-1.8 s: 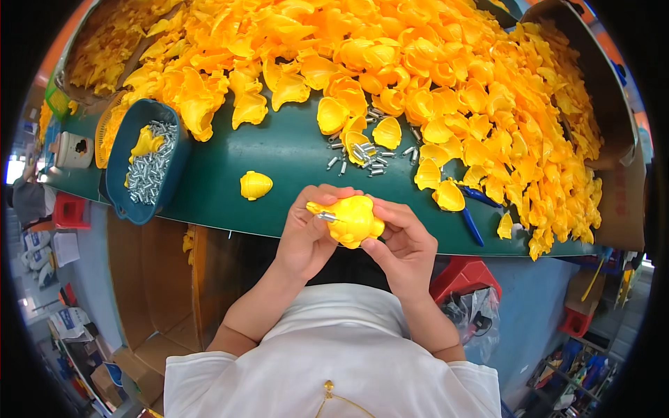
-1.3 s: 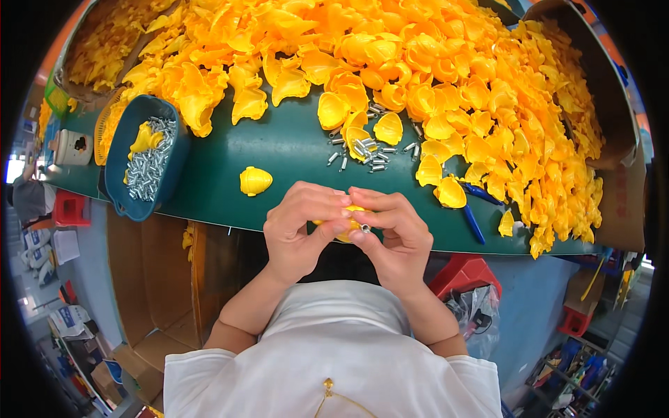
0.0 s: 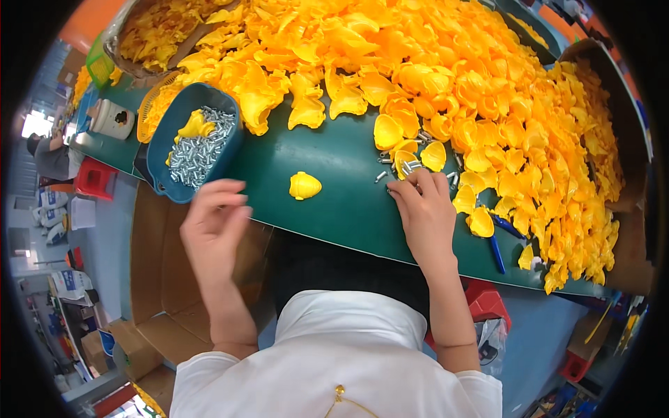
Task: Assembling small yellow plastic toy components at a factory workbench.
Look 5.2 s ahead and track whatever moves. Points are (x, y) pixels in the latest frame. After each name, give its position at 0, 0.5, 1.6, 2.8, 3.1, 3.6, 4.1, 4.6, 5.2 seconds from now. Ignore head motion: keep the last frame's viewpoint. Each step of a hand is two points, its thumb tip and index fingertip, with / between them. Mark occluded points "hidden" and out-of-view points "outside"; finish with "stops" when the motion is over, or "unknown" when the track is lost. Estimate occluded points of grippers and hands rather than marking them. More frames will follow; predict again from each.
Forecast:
yellow toy body half: (306, 109) hidden (350, 187) (381, 214) (391, 212) (398, 217) (389, 217) (390, 281) (418, 251)
small metal pin: hidden hidden (387, 213) (411, 220) (422, 217) (420, 222) (418, 227) (422, 226) (427, 225)
yellow cupped plastic insert: (434, 157) (434, 157) (434, 157) (432, 161) (440, 173) (410, 203) (400, 206) hidden hidden
left hand: (243, 208)/(239, 199) (321, 108)/(328, 100) (361, 177)/(358, 169) (378, 212)/(389, 194) (384, 212)/(395, 192) (398, 224)/(403, 194) (388, 218)/(393, 204) (375, 228)/(412, 259) (402, 223)/(427, 228)
right hand: (401, 197)/(396, 187) (411, 216)/(414, 208) (390, 223)/(392, 210) (444, 162)/(439, 147) (451, 178)/(453, 167) (419, 208)/(424, 198) (417, 215)/(413, 197) (412, 265)/(405, 253) (506, 217)/(508, 214)

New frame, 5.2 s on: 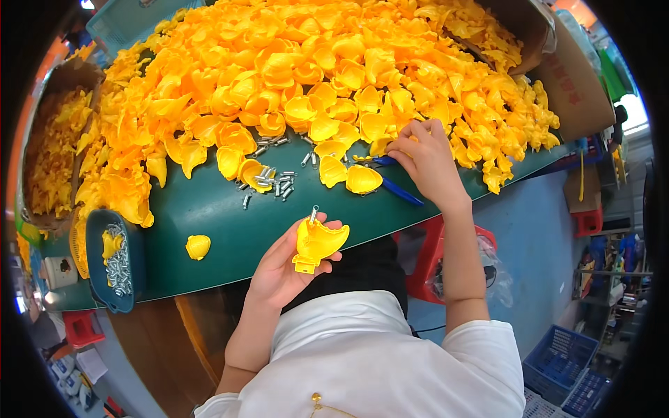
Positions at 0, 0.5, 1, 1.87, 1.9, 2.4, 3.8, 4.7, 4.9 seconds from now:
yellow toy body half: (317, 243) (285, 240) (282, 243) (285, 243) (284, 243) (266, 244) (290, 243) (298, 226) (298, 226)
small metal pin: (314, 214) (279, 212) (273, 214) (271, 216) (269, 217) (254, 217) (281, 212) (290, 195) (290, 194)
tiny yellow plastic peg: hidden (335, 228) (335, 228) (341, 216) (335, 213) hidden hidden hidden hidden
left hand: (287, 228)/(319, 216) (254, 230)/(288, 213) (252, 233)/(282, 216) (252, 236)/(278, 213) (253, 238)/(277, 213) (237, 238)/(263, 219) (267, 236)/(289, 215) (275, 221)/(298, 200) (277, 221)/(297, 200)
right hand: (396, 156)/(396, 152) (359, 222)/(348, 218) (334, 229)/(349, 224) (341, 223)/(339, 220) (337, 218)/(336, 215) (326, 213)/(296, 195) (307, 229)/(308, 223) (319, 208)/(318, 201) (323, 206)/(322, 198)

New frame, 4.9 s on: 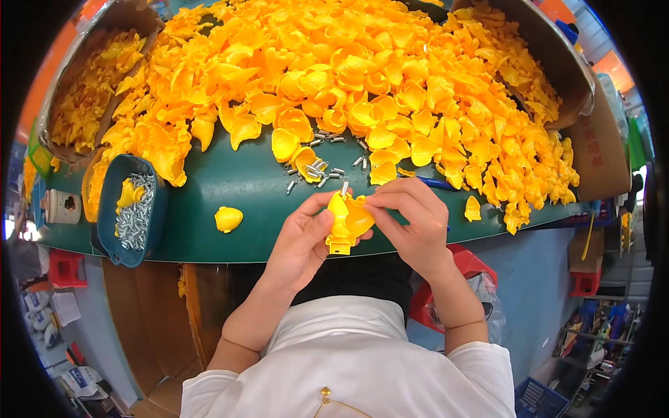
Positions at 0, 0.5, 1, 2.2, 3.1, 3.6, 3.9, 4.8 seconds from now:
yellow toy body half: (345, 222) (334, 225) (342, 234) (336, 238) (329, 237) (312, 227) (308, 240) (174, 305)
small metal pin: (345, 189) (346, 195) (317, 217) (322, 249) (297, 224) (324, 216) (334, 238) hidden
matching yellow toy body half: hidden hidden hidden (345, 233) (328, 230) (311, 223) (308, 236) (174, 305)
left hand: (329, 212)/(348, 197) (311, 206)/(338, 202) (322, 242)/(346, 202) (338, 273)/(329, 202) (309, 244)/(317, 204) (288, 231)/(297, 207) (303, 243)/(299, 228) (158, 294)/(168, 300)
right hand: (372, 209)/(376, 201) (361, 244)/(358, 217) (502, 100)/(505, 85) (343, 259)/(346, 215) (334, 261)/(346, 218) (328, 251)/(340, 202) (313, 250)/(309, 231) (350, 227)/(351, 218)

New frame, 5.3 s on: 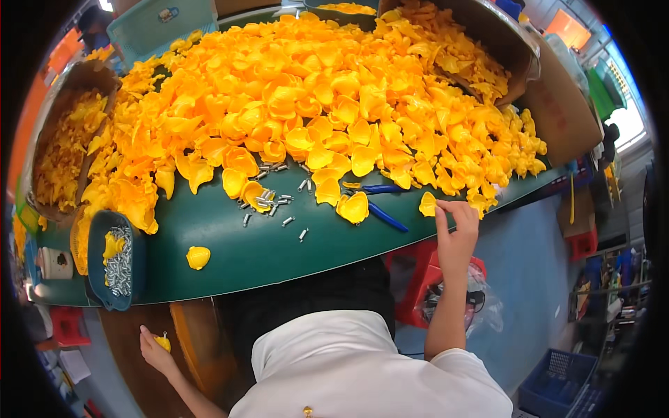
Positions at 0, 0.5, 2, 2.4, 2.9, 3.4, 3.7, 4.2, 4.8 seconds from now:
blue-handled cutting pliers: (373, 200) (375, 193) (290, 252) (291, 251) (293, 252) (318, 243) (303, 262) (297, 260) (293, 261)
left hand: (144, 328)/(155, 338) (218, 308)/(221, 305) (255, 257)/(252, 250) (252, 262)/(256, 244) (252, 260)/(248, 241) (257, 260)/(234, 247) (254, 264)/(237, 258) (255, 262)/(234, 261) (258, 267)/(262, 254)
right hand: (437, 214)/(440, 207) (382, 212)/(387, 179) (326, 246)/(298, 221) (334, 244)/(304, 220) (329, 245)/(306, 223) (347, 252)/(330, 214) (340, 273)/(320, 234) (339, 271)/(317, 233) (331, 278)/(313, 237)

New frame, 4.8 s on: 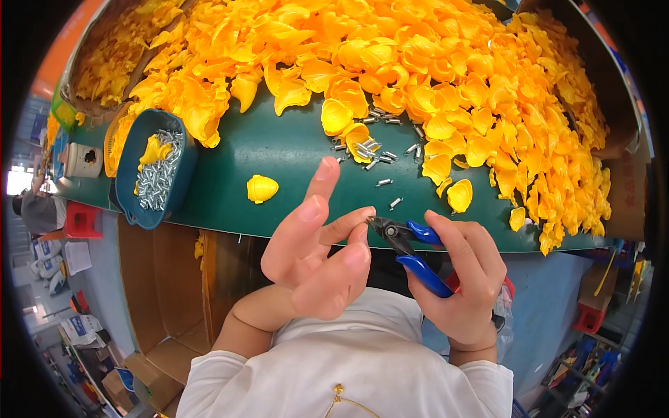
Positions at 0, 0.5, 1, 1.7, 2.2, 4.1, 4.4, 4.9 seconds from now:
blue-handled cutting pliers: (408, 242) (406, 242) (402, 242) (477, 246) (458, 212) (490, 207) stops
yellow toy body half: (291, 93) (291, 93) (291, 93) (291, 93) (291, 93) (355, 163) (374, 147) (268, 135)
small metal pin: hidden hidden hidden hidden hidden (399, 184) (442, 171) (420, 174)
left hand: (358, 233)/(376, 222) (348, 228)/(361, 229) (357, 225)/(355, 218) (319, 208)/(305, 186) (223, 192)/(231, 176) (344, 159)/(347, 149) (370, 142)/(363, 127) (272, 132)/(265, 125)
right hand: (423, 266)/(432, 220) (425, 267)/(438, 217) (416, 268)/(429, 219) (469, 265)/(486, 227) (471, 213)/(480, 198) (406, 193)/(401, 174) (441, 178)/(438, 161) (422, 181)/(420, 166)

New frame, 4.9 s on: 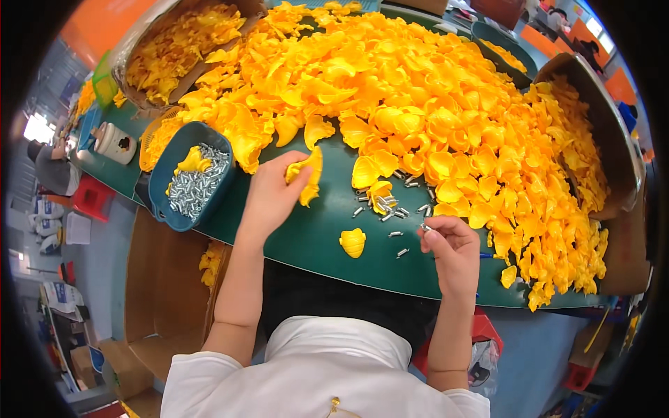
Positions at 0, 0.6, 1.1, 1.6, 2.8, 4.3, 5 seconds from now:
yellow toy body half: (306, 176) (357, 238) (361, 244) (368, 249) (362, 246) (365, 213) (332, 229)
small metal pin: (425, 228) (372, 227) (377, 233) (383, 234) (371, 236) (393, 223) (363, 241)
left hand: (308, 173)/(302, 165) (371, 229)/(366, 225) (373, 240)/(370, 235) (381, 247)/(382, 246) (352, 250)/(358, 235) (371, 213)/(371, 199) (344, 229)/(348, 220)
right hand: (427, 234)/(427, 221) (385, 232)/(383, 223) (387, 236)/(386, 227) (391, 235)/(389, 230) (377, 246)/(375, 236) (398, 227)/(394, 221) (380, 226)/(379, 219)

